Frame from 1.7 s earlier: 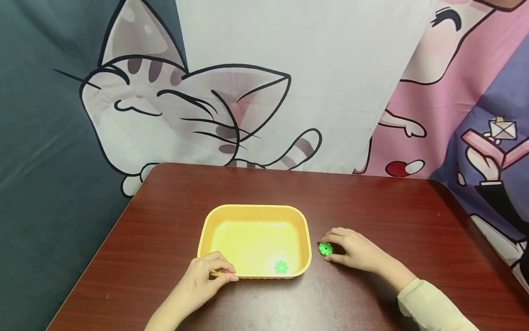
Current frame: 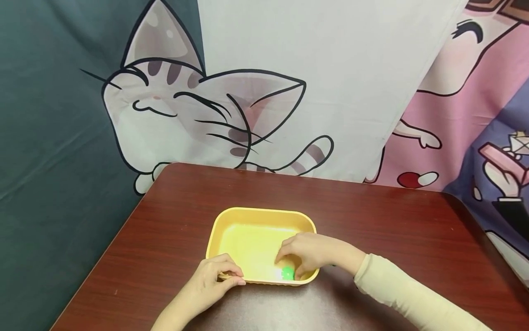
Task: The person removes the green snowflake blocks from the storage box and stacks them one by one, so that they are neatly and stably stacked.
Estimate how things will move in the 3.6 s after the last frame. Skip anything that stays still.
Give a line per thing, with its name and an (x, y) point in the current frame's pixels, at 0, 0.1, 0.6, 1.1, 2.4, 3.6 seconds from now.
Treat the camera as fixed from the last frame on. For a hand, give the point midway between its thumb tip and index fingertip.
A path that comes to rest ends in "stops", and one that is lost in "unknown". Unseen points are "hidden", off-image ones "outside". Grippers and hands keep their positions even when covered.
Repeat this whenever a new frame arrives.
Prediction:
green snowflake block: (288, 273) (288, 273) (285, 270) (285, 269) (288, 250) (334, 254)
right hand: (286, 274) (287, 276) (285, 276) (284, 274) (287, 257) (334, 255)

